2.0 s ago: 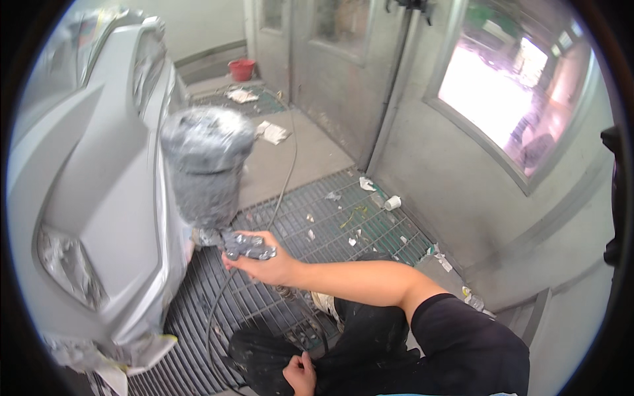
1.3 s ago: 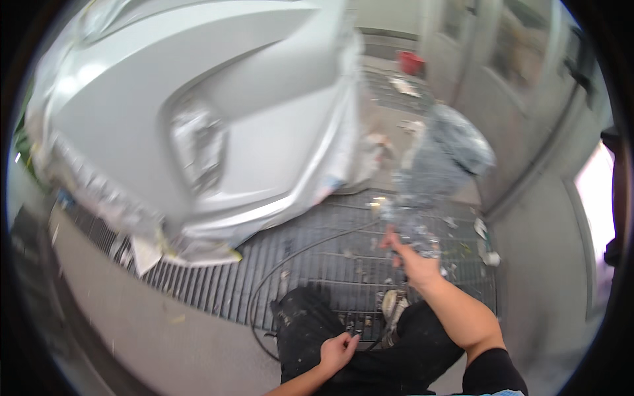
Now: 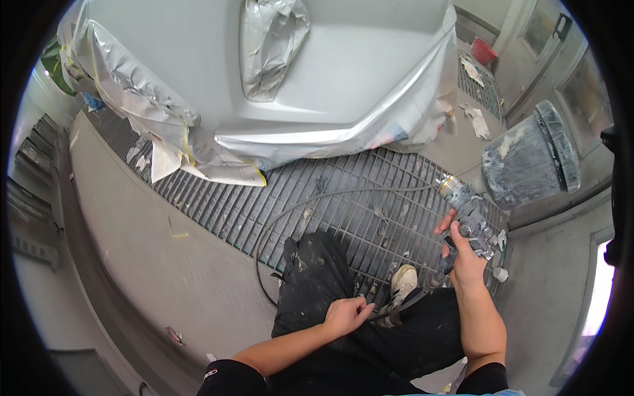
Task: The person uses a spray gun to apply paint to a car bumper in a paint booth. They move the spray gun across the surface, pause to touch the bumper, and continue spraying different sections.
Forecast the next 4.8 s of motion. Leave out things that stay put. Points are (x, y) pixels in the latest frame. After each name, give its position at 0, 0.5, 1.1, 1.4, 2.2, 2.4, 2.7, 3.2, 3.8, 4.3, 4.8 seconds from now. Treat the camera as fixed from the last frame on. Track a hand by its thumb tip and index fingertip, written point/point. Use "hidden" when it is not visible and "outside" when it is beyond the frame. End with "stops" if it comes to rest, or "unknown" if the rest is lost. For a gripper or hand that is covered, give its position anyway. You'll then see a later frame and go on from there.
paint-stained spray gun with cup: (474, 203) (477, 197) (478, 196) (470, 189) (462, 194) (462, 196) stops
dark air hose: (272, 223) (275, 219) (295, 210) (308, 205) (297, 210) (294, 211) stops
right hand: (452, 223)/(451, 211) (459, 224)/(458, 210) (458, 217)/(454, 206) (449, 218)/(446, 209) (443, 220)/(438, 211) (442, 222)/(438, 212) stops

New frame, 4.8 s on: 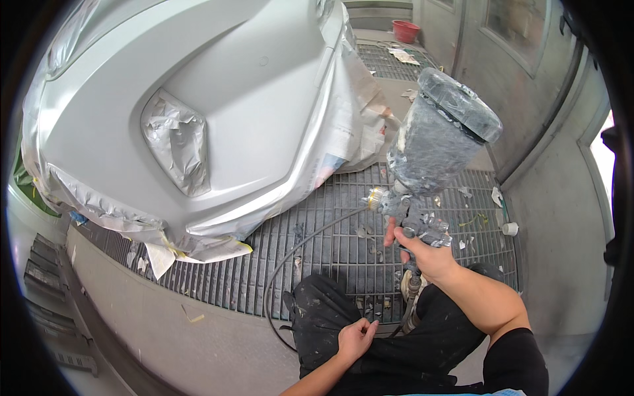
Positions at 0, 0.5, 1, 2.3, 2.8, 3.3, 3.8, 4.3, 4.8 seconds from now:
paint-stained spray gun with cup: (404, 199) (405, 200) (403, 200) (381, 162) (382, 162) (383, 164) (381, 164) (379, 161) (361, 61)
dark air hose: (277, 266) (276, 269) (275, 270) (260, 248) (257, 249) (257, 250) (257, 249) (257, 250) (242, 231)
left hand: (377, 322)/(368, 332) (378, 322)/(368, 331) (379, 322)/(369, 331) (187, 111)/(169, 57) (191, 124)/(174, 76) (178, 123)/(176, 70) (177, 124)/(173, 71) (196, 149)/(198, 107) (350, 346)/(343, 343)
right hand: (395, 232)/(389, 224) (395, 232)/(389, 224) (395, 232)/(390, 223) (374, 190)/(369, 185) (376, 188)/(372, 182) (377, 189)/(372, 184) (375, 190)/(371, 183) (374, 188)/(369, 183) (351, 95)/(347, 91)

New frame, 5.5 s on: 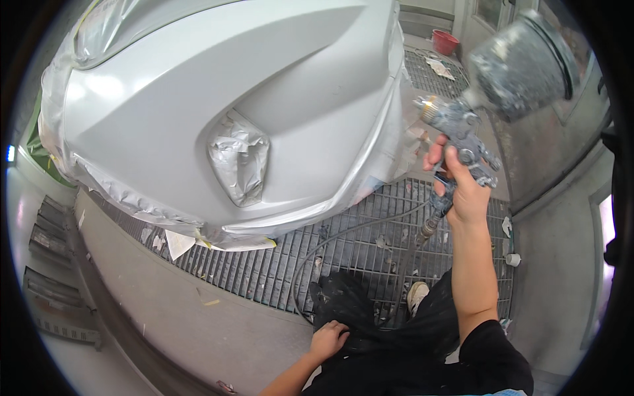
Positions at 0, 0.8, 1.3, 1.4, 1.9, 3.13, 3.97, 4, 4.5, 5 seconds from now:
paint-stained spray gun with cup: (463, 117) (467, 202) (448, 198) (446, 198) (439, 196) (431, 204) (432, 206) (432, 206) (431, 208) (427, 209)
dark air hose: (305, 257) (326, 261) (340, 237) (338, 235) (328, 230) (315, 240) (317, 241) (317, 241) (319, 242) (340, 236)
right hand: (447, 147)/(439, 138) (457, 223)/(451, 216) (441, 220)/(431, 216) unknown

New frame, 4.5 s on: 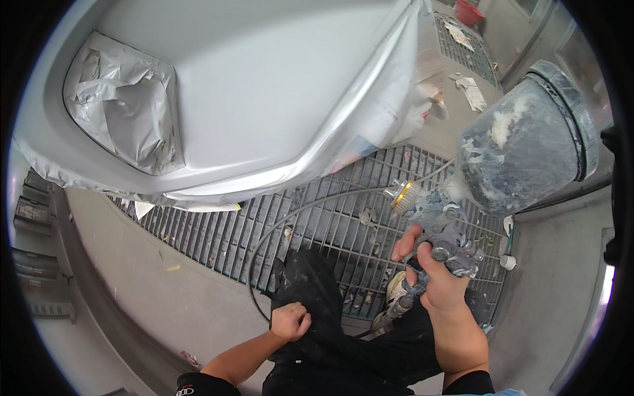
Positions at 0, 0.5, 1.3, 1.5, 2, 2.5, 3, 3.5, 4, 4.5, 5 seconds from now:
paint-stained spray gun with cup: (445, 207) (440, 208) (410, 197) (413, 191) (435, 203) (425, 207) (523, 265) (428, 250) (370, 239) (241, 241) (255, 235)
dark air hose: (266, 234) (292, 233) (347, 251) (347, 253) (290, 256) (281, 261) (264, 241) (243, 260) (190, 297) (175, 291) (178, 288)
left hand: (309, 315)/(303, 318) (306, 314)/(299, 317) (300, 312)/(294, 311) (301, 311)/(293, 312) (307, 309)/(300, 313) (309, 309)/(301, 313) (398, 322)/(391, 313) (331, 279)/(322, 272) (195, 296)/(191, 313) (177, 293)/(174, 305) (186, 293)/(181, 305)
right hand: (419, 244)/(411, 229) (409, 248)/(401, 235) (392, 244)/(382, 234) (394, 246)/(386, 234) (410, 245)/(402, 229) (400, 249)/(391, 234) (486, 295)/(480, 266) unknown

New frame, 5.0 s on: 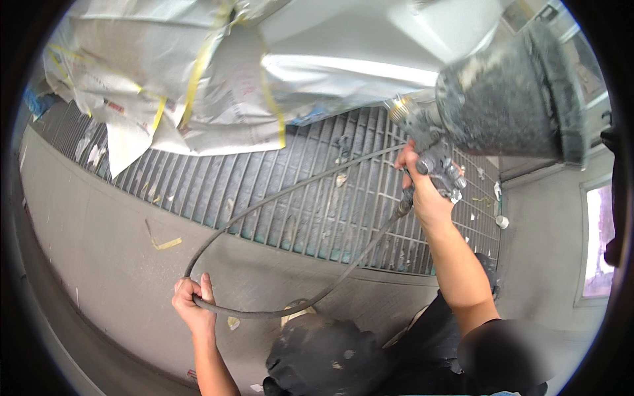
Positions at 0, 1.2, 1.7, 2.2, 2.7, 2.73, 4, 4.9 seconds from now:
paint-stained spray gun with cup: (434, 124) (446, 75) (562, 91) hidden hidden hidden hidden hidden
dark air hose: (190, 269) (204, 248) (220, 220) (243, 190) (272, 220) (272, 222) (287, 201) (467, 260)
left hand: (204, 277)/(198, 297) (234, 280)/(225, 293) (258, 265)/(247, 278) (339, 291)/(328, 280) (378, 339)/(370, 325) (383, 336)/(374, 322) (420, 291)/(401, 283) (550, 299)/(546, 298)
right hand: (404, 152)/(403, 148) (426, 132)/(423, 118) (542, 144)/(529, 123) unknown

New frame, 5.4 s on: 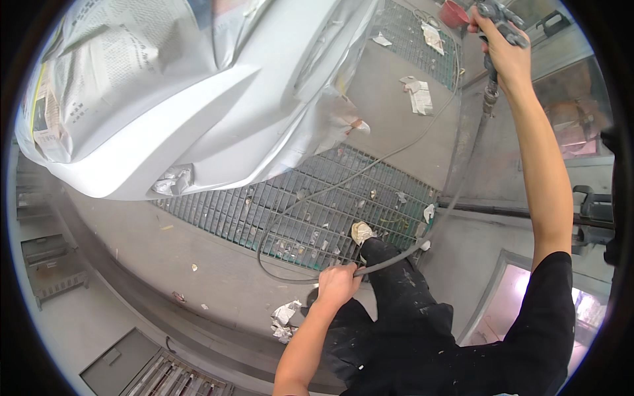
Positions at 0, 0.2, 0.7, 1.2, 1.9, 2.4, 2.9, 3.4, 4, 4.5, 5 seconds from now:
paint-stained spray gun with cup: (492, 15) (417, 62) (410, 124) (297, 218) (404, 141) (285, 184) (416, 17) outside outside outside (344, 52)
dark air hose: (260, 257) (258, 265) (260, 268) (245, 271) (245, 255) (262, 244) (315, 212) (429, 114) (465, 87) (473, 135) (437, 183)
left hand: (359, 272)/(350, 275) (340, 282)/(331, 285) (326, 264)/(314, 270) (313, 263)/(303, 270) (321, 256)/(311, 260) (323, 248)/(313, 253) (389, 212)/(377, 226) (430, 115)/(423, 129) (465, 93)/(460, 100) (469, 145)/(461, 159) (444, 205)/(438, 226)
right hand: (470, 13)/(465, 16) (413, 90)/(408, 88) (397, 136)/(396, 130) (281, 218)/(287, 214) (389, 145)/(390, 144) (309, 193)/(301, 187) (413, 32)/(413, 36) outside outside outside (406, 71)/(375, 59)

